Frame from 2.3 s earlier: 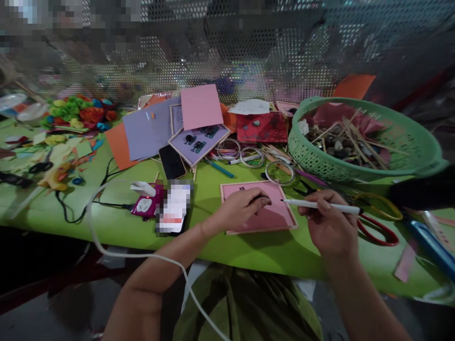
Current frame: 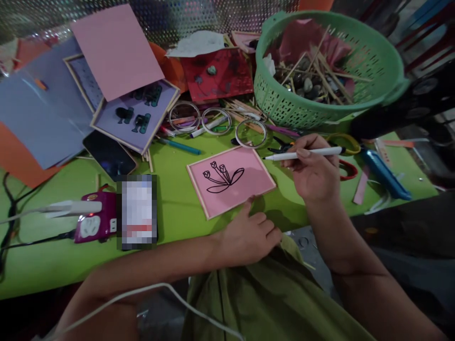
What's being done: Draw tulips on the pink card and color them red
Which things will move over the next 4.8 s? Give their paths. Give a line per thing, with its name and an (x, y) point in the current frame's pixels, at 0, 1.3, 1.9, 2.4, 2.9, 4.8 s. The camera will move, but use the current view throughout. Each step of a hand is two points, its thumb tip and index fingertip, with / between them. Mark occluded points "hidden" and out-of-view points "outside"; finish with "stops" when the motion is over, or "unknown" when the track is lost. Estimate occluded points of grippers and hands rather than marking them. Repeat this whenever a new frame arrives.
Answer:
white marker with black tip: (303, 153) (278, 165) (271, 170) (270, 169) (276, 169) hidden
left hand: (274, 238)/(268, 236) (277, 238)/(270, 234) (275, 240)/(265, 231) (272, 238)/(262, 229) (278, 237)/(270, 233) (277, 239)/(279, 244)
right hand: (293, 148)/(296, 153) (258, 171)/(269, 171) (256, 172)/(264, 175) (256, 172)/(262, 175) (259, 170)/(268, 171) unknown

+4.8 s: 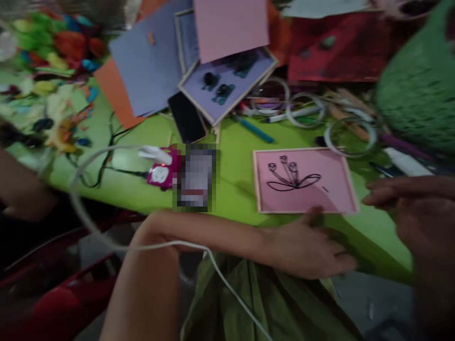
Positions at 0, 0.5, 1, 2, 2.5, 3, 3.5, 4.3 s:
white marker with black tip: hidden (218, 195) (342, 177) (388, 188) (384, 186) (387, 182) (390, 182) (400, 186)

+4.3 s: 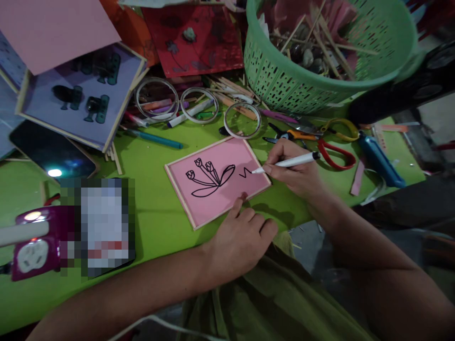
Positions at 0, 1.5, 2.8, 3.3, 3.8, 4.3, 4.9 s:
white marker with black tip: (285, 164) (285, 163) (295, 158) (291, 162) (276, 171) (273, 171) (271, 175)
right hand: (255, 166)/(274, 169) (259, 167)/(274, 170) (269, 157)/(281, 160) (264, 162)/(276, 165) (250, 174)/(262, 175) (249, 174)/(259, 175) (249, 178)/(257, 181)

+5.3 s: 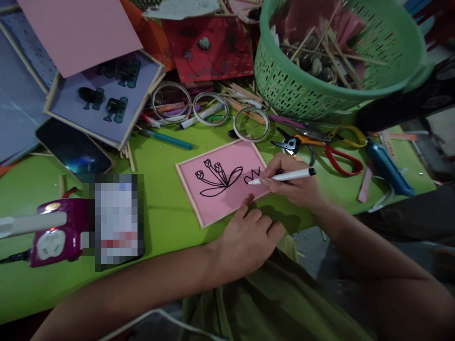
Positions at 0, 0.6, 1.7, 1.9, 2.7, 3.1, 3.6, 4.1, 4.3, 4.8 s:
white marker with black tip: (282, 177) (291, 173) (295, 163) (297, 163) (296, 177) (294, 178) (294, 179) (298, 174) stops
right hand: (259, 179)/(270, 183) (268, 177)/(278, 179) (271, 162)/(284, 168) (270, 161)/(285, 168) (269, 178)/(282, 181) (270, 178)/(279, 181) (273, 182)/(282, 186) (271, 174)/(286, 180) stops

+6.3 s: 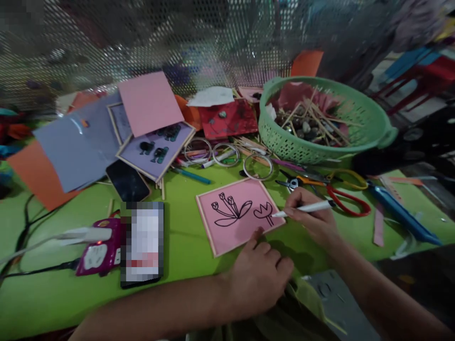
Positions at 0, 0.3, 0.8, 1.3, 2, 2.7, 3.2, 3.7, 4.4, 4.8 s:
white marker with black tip: (303, 209) (304, 208) (302, 214) (303, 220) (302, 221) (307, 218) (310, 217) (315, 223) (311, 223) (303, 224)
left hand: (282, 274)/(279, 271) (284, 274)/(277, 270) (285, 273)/(277, 269) (285, 273)/(275, 269) (283, 277)/(270, 266) (282, 244)/(276, 237) (287, 277)/(278, 273) (285, 270)/(283, 267) (285, 270)/(284, 269) (284, 267)/(282, 271)
right hand: (280, 207)/(290, 214) (283, 207)/(283, 207) (287, 212)/(284, 212) (287, 217)/(288, 219) (289, 216)/(282, 220) unknown

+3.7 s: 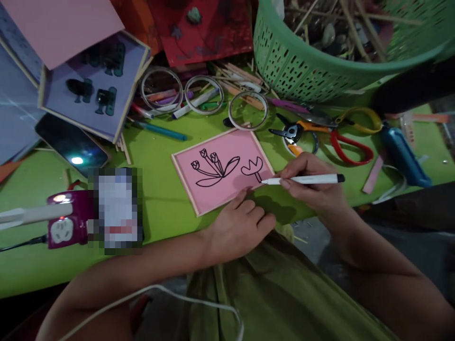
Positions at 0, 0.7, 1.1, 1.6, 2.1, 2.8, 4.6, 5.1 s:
white marker with black tip: (302, 180) (298, 180) (288, 182) (282, 181) (293, 176) (299, 172) stops
right hand: (275, 179)/(284, 183) (270, 181)/(282, 184) (263, 183)/(274, 184) (261, 183)/(270, 186) (269, 177)/(280, 181) (274, 172)/(288, 178) stops

